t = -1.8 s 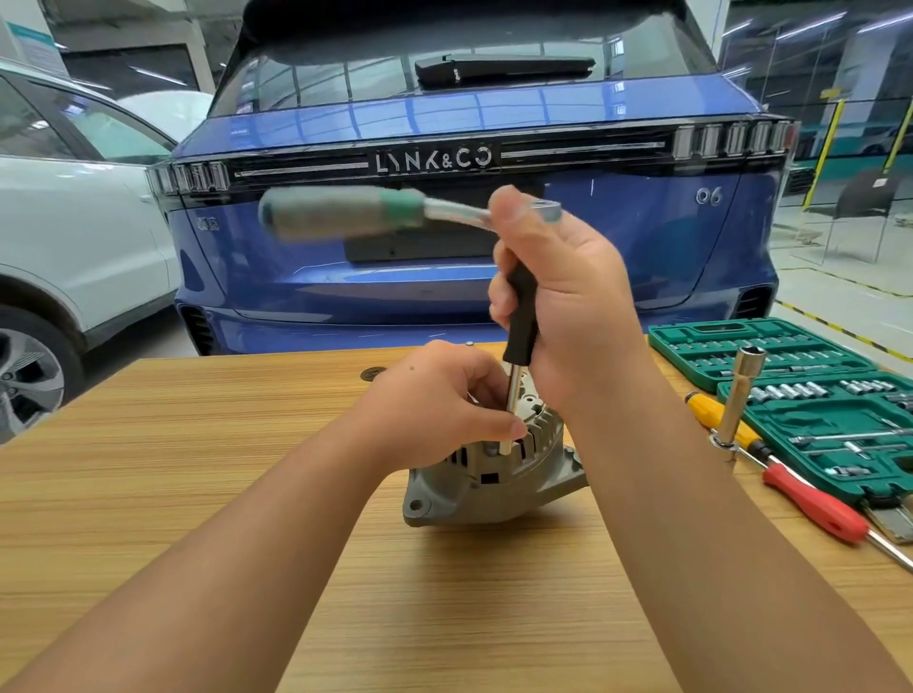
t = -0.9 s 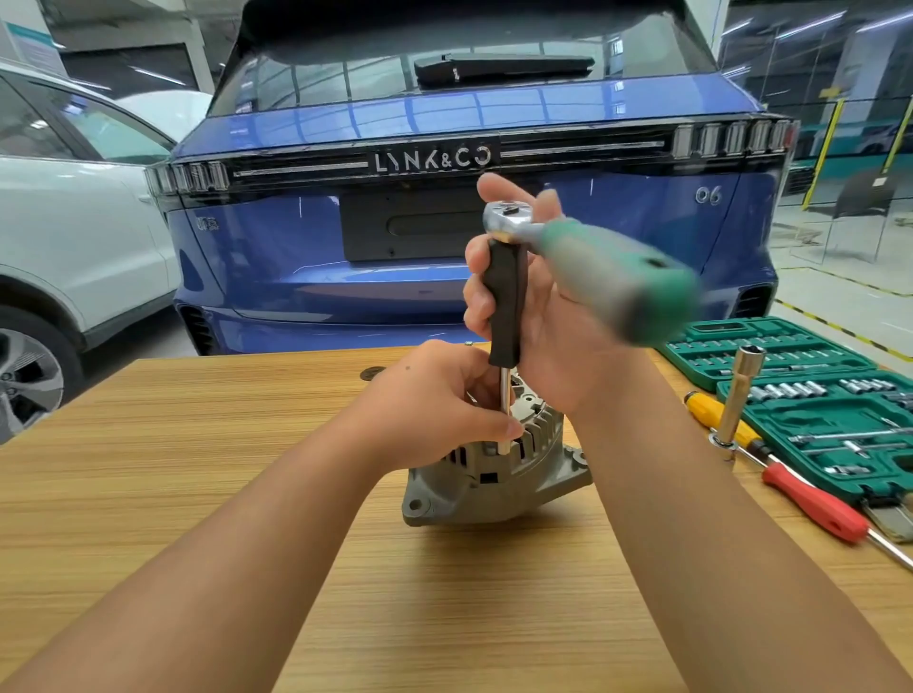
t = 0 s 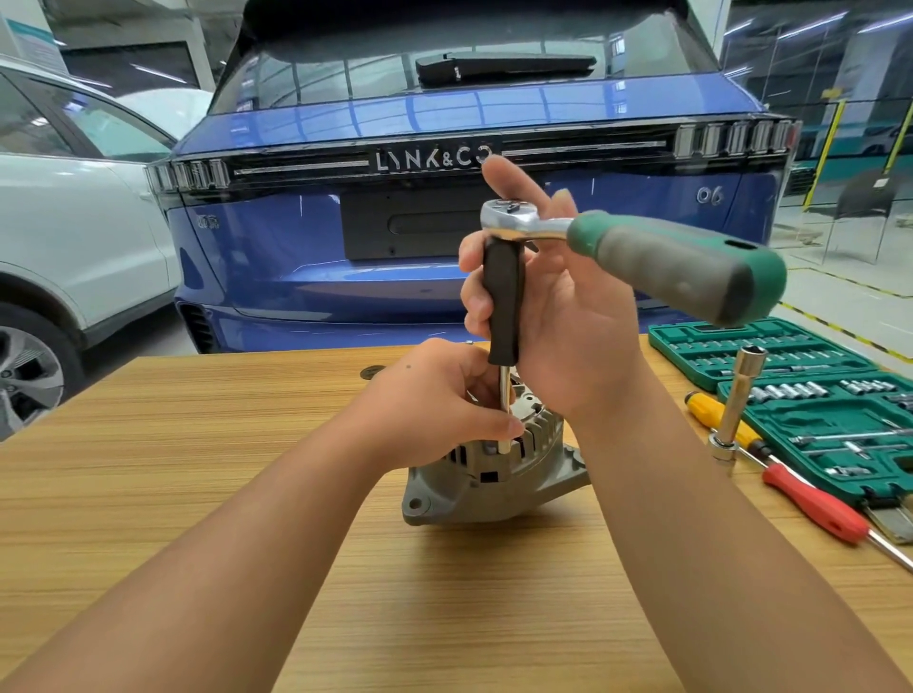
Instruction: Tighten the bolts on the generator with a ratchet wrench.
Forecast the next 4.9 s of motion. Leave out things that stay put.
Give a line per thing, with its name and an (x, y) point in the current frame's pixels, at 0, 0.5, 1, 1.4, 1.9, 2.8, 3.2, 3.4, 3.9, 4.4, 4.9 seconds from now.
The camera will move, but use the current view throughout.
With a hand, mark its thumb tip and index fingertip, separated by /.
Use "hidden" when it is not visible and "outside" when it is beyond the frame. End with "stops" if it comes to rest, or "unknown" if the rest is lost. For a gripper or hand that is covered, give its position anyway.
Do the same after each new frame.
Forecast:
ratchet wrench with green-gray handle and black extension: (551, 229) (589, 217) (500, 237) (580, 201) (578, 228) (536, 232) (593, 199) (524, 230) (481, 229) (522, 225) (530, 230)
right hand: (511, 205)/(473, 179) (470, 251)/(484, 166) (511, 200)/(474, 198) (478, 244)/(483, 179) (557, 198)/(475, 181) (532, 211)/(479, 174) (490, 226)/(491, 184) (469, 243)/(479, 162) (491, 214)/(477, 216) (473, 245)/(493, 161) (522, 198)/(478, 186)

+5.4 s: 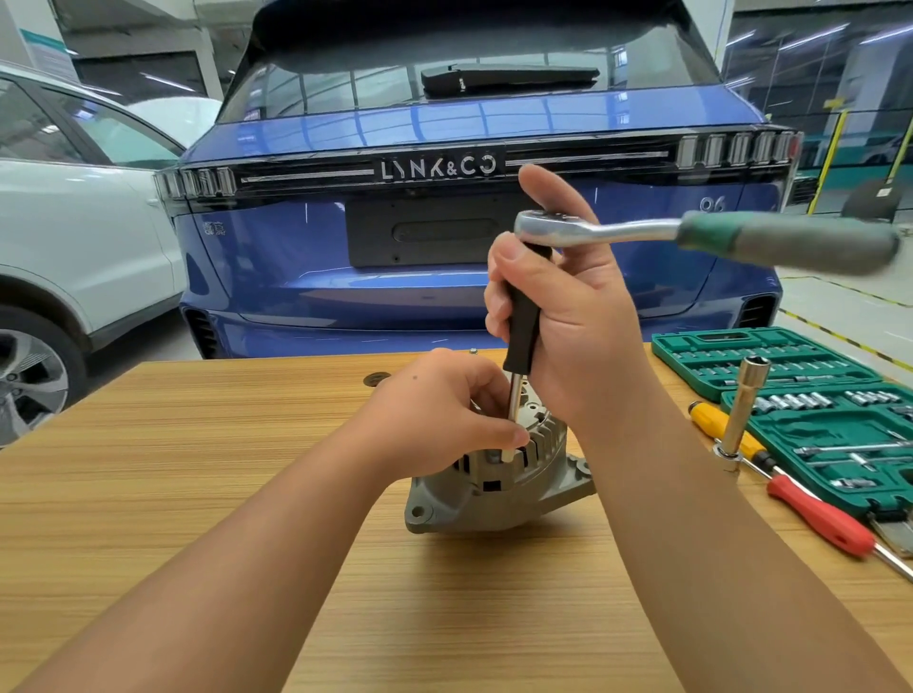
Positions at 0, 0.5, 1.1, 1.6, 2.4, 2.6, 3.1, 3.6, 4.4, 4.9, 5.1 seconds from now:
ratchet wrench with green-gray handle and black extension: (616, 231) (554, 239) (550, 237) (487, 215) (555, 240) (463, 218) (577, 229) (545, 240) (571, 238) (572, 218) (618, 225)
right hand: (492, 250)/(506, 180) (555, 209)/(497, 187) (481, 255)/(500, 181) (523, 205)/(512, 241) (532, 233)/(482, 193) (501, 222)/(495, 247) (489, 248)/(500, 181) (534, 204)/(481, 218) (548, 236)/(494, 187) (507, 225)/(507, 225) (495, 242)/(507, 178)

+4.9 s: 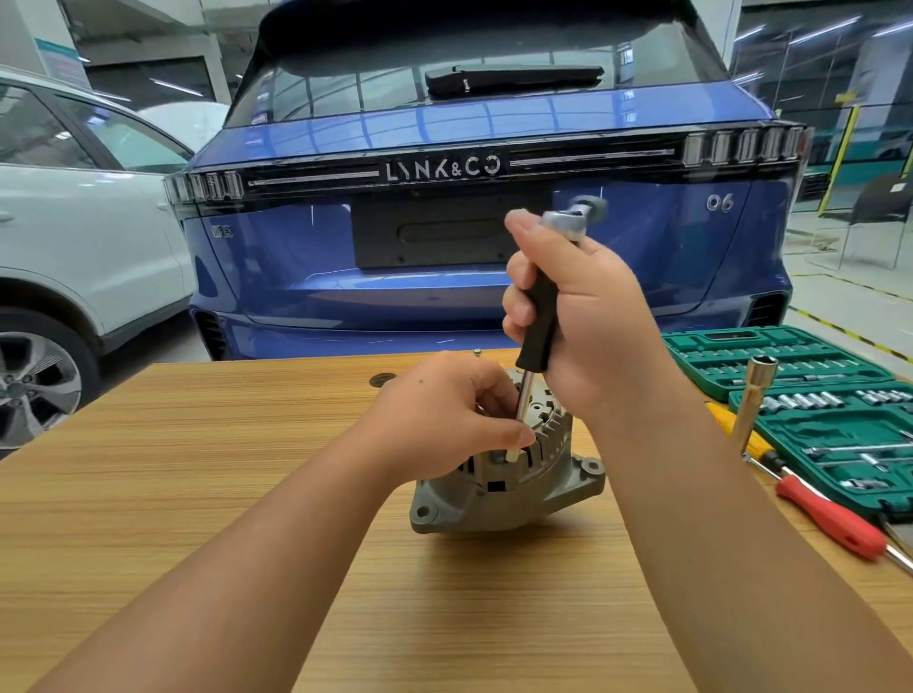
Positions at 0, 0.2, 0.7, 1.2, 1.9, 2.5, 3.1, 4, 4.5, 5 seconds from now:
ratchet wrench with green-gray handle and black extension: (573, 219) (618, 225) (587, 237) (618, 226) (676, 220) (646, 223) (621, 175) (656, 163) (635, 156) (585, 192)
left hand: (535, 431)/(517, 421) (529, 433)/(519, 415) (524, 424)/(526, 402) (453, 349)/(494, 337) (412, 349)/(429, 343) (419, 367)/(469, 397) (477, 498)/(459, 411) (512, 486)/(469, 418) (512, 486)/(470, 426) (526, 491)/(478, 456)
right hand: (508, 226)/(508, 226) (497, 244)/(507, 179) (481, 245)/(490, 175) (499, 226)/(513, 151) (532, 198)/(540, 144) (533, 130)/(483, 154) (495, 167)/(459, 203) (535, 173)/(530, 200) (517, 177)/(509, 202) (498, 146)/(452, 144)

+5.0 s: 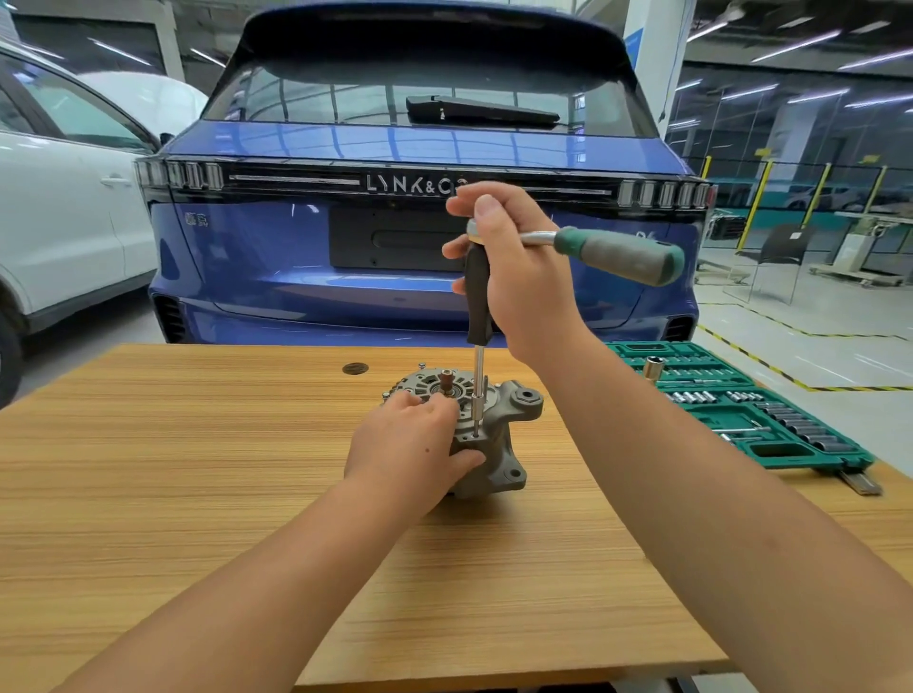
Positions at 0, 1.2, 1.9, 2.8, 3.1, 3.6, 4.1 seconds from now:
ratchet wrench with green-gray handle and black extension: (536, 239) (426, 218) (547, 228) (443, 214) (488, 223) (477, 244) (426, 219)
left hand: (485, 445)/(450, 420) (497, 383)/(502, 408) (496, 384)/(507, 400) (498, 384)/(508, 402) stops
right hand: (485, 204)/(457, 200) (418, 230)/(481, 251) (479, 229)/(489, 206) (458, 225)/(458, 250) (467, 217)/(455, 222) (476, 253)/(458, 245) (444, 217)/(472, 253)

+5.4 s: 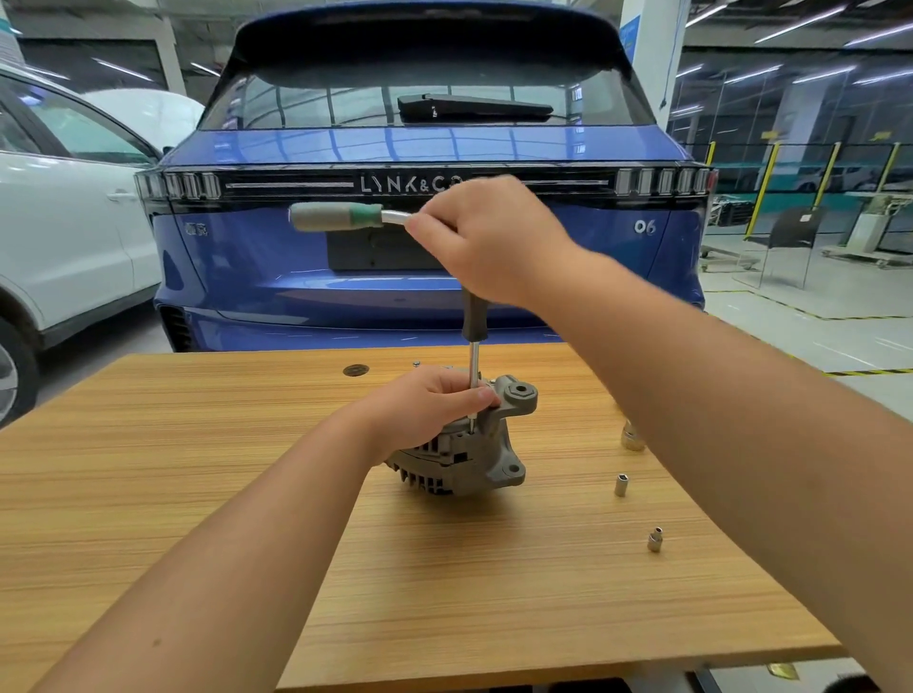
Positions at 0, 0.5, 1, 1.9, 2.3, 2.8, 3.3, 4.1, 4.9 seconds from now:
ratchet wrench with green-gray handle and black extension: (399, 217) (551, 216) (431, 227) (493, 227) (440, 226) (402, 215) (506, 227) (400, 222) (530, 217)
right hand: (417, 216)/(441, 260) (479, 194)/(471, 203) (419, 231)/(416, 221) (466, 221)/(453, 196) (425, 230)/(421, 210) (419, 210)/(461, 250) (481, 208)/(469, 213) (416, 215)/(424, 252) (474, 200)/(473, 183)

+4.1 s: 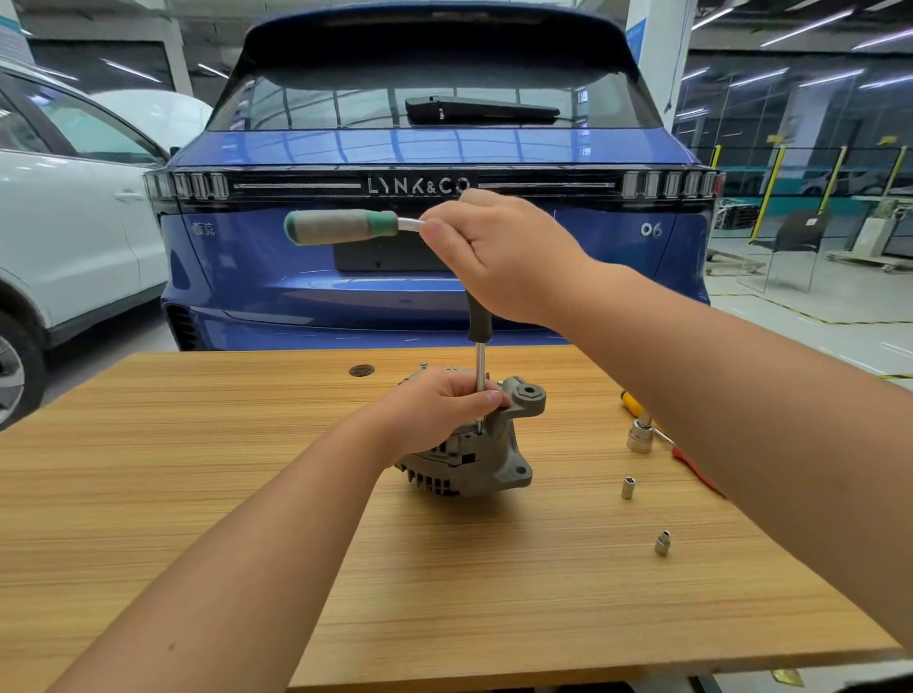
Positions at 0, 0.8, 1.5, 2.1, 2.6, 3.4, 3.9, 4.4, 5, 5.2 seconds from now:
ratchet wrench with green-gray handle and black extension: (411, 224) (540, 220) (427, 215) (566, 233) (415, 227) (564, 224) (428, 225) (426, 221) (486, 227) (447, 229)
right hand: (427, 217)/(434, 254) (485, 202)/(484, 186) (444, 214)/(481, 252) (507, 208)/(496, 198) (424, 226)/(422, 234) (487, 210)/(498, 219) (435, 231)/(437, 235) (445, 221)/(474, 251) (485, 229)/(467, 222) (443, 238)/(437, 227)

